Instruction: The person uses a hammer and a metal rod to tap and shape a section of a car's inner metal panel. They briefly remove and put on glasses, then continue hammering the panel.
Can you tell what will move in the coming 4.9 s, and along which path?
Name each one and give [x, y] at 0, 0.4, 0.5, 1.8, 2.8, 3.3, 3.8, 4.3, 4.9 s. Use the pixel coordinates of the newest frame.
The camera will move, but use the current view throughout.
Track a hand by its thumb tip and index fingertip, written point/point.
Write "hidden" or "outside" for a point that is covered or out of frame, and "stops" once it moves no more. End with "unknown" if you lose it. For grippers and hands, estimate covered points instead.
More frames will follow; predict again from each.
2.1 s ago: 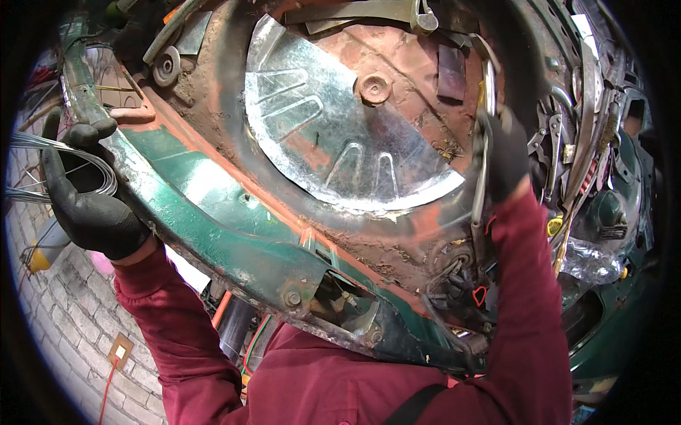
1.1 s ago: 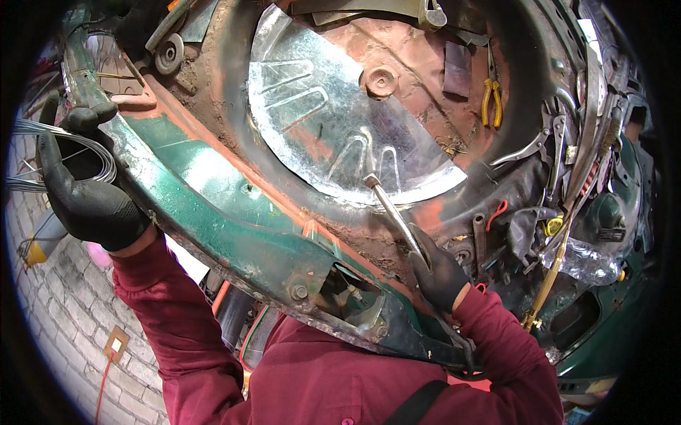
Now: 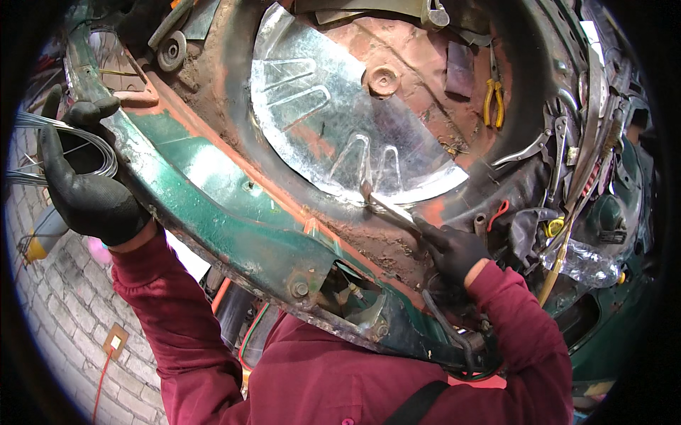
metal-handled hammer: [392, 210] [391, 210] [392, 203] [398, 205] [402, 186] [386, 211] [397, 191] [399, 199] [403, 193]
right hand: [434, 248]/[417, 218] [430, 241]/[415, 214] [432, 240]/[417, 211] [421, 263]/[422, 237] [424, 257]/[427, 219] [414, 266]/[409, 234] [417, 262]/[420, 221] [418, 253]/[424, 216] [431, 245]/[429, 215]

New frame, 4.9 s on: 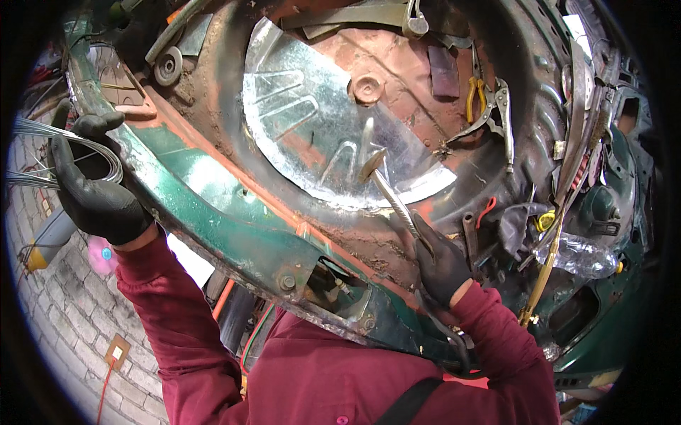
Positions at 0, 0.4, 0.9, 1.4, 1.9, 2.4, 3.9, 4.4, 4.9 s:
metal-handled hammer: [392, 197] [382, 214] [384, 202] [379, 196] [375, 175] [368, 47] stops
coil of silver wire: [64, 154] [67, 156] [65, 152] [70, 154] [68, 155] [62, 152] [77, 160] stops
curved steel dolly block: [415, 20] [415, 20] [415, 20] [415, 20] [415, 20] [415, 20] [367, 188] [374, 186] [373, 183]
right hand: [420, 245]/[417, 216] [425, 253]/[409, 227] [424, 202]/[417, 188] [402, 194]/[415, 189] [400, 178]/[408, 172] [412, 63]/[410, 49] [367, 204]/[364, 177] [366, 195]/[366, 182] [364, 197]/[357, 187]

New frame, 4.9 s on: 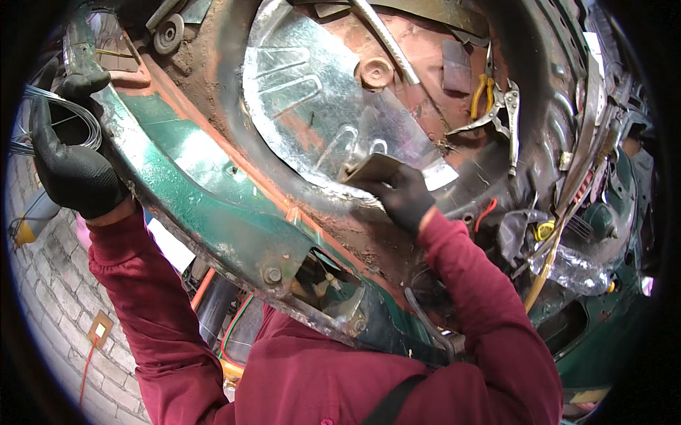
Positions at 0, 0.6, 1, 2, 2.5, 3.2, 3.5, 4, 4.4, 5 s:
coil of silver wire: [58, 121] [49, 111] [46, 112] [48, 114] [42, 115] [44, 112] [41, 112] [31, 113] stops
curved steel dolly block: [372, 170] [370, 187] [368, 185] [358, 176] [388, 146] [496, 44] stops
silver locking clamp pliers: [503, 109] [503, 109] [503, 109] [503, 109] [503, 109] [503, 109] [477, 109] [498, 131] [558, 196] [561, 168]
left hand: [41, 110]/[71, 68] [40, 109]/[73, 65] [43, 107]/[70, 64] [44, 107]/[66, 68] [48, 112]/[65, 72] [66, 101]/[74, 74] [56, 102]/[68, 70] [40, 111]/[65, 68] stops
right hand: [362, 185]/[355, 173] [369, 199]/[366, 183] [367, 195]/[361, 185] [351, 191]/[357, 174] [380, 158]/[382, 146] [480, 72]/[513, 71] [462, 85]/[511, 92] [491, 106]/[486, 103] [562, 175]/[584, 148] [353, 157]/[348, 147]

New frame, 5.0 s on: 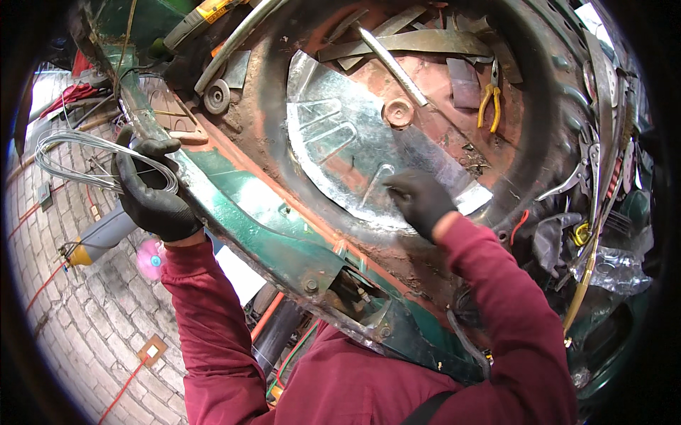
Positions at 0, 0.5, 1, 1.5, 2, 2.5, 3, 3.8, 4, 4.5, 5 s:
coil of silver wire: [104, 163] [103, 164] [103, 161] [110, 162] [117, 164] [116, 163] [110, 160] [111, 166] [112, 164] [108, 157] [111, 139]
left hand: [117, 162]/[132, 129] [118, 164]/[130, 130] [118, 162]/[133, 130] [122, 162]/[133, 133] [134, 156]/[136, 131] [138, 155]/[131, 130] [132, 156]/[130, 130] [142, 155]/[131, 134] [140, 156]/[131, 133] [146, 149]/[138, 127] [135, 139]/[141, 117]
right hand: [391, 192]/[385, 184] [349, 208]/[332, 193] [325, 190]/[323, 184] [456, 168]/[459, 155] [468, 200]/[480, 181] [470, 189]/[480, 174] [479, 175]/[478, 173] [473, 115]/[498, 120] [477, 115]/[498, 122] [490, 105]/[500, 93] [515, 281]/[535, 253]

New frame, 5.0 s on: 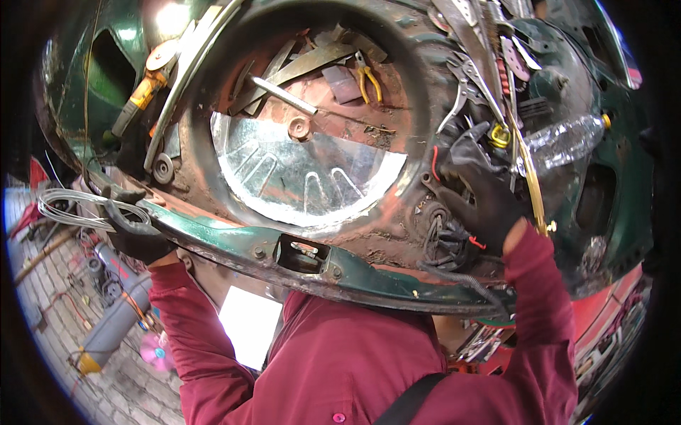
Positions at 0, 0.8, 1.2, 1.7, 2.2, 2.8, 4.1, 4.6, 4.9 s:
coil of silver wire: [93, 210] [284, 54] [273, 69] stops
left hand: [112, 203]/[113, 188] [267, 82]/[259, 66] [345, 138]/[354, 119] [362, 161]/[352, 150] [355, 159]/[365, 140] [257, 189]/[280, 183] [304, 203]/[329, 194] [308, 205]/[329, 193] [311, 204]/[330, 190]
right hand: [445, 197]/[450, 168] [471, 282]/[486, 265] [471, 292]/[482, 272] stops

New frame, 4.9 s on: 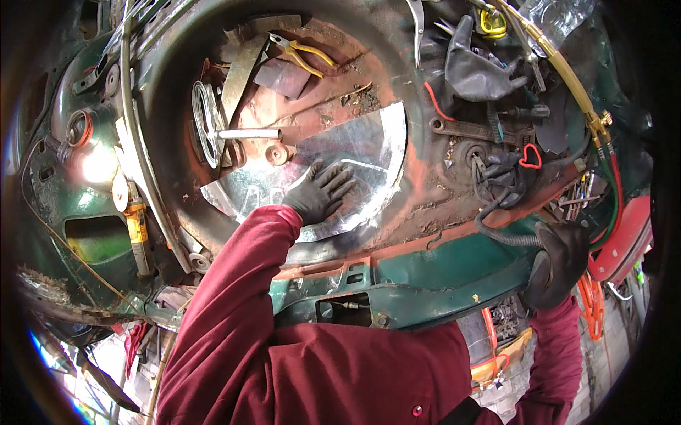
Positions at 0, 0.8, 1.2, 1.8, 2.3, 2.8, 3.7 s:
left hand: [341, 203]/[352, 178] [334, 205]/[350, 173] [338, 188]/[350, 168] [340, 187]/[351, 164] [339, 182]/[348, 161] [338, 183]/[349, 163] [334, 191]/[353, 158]

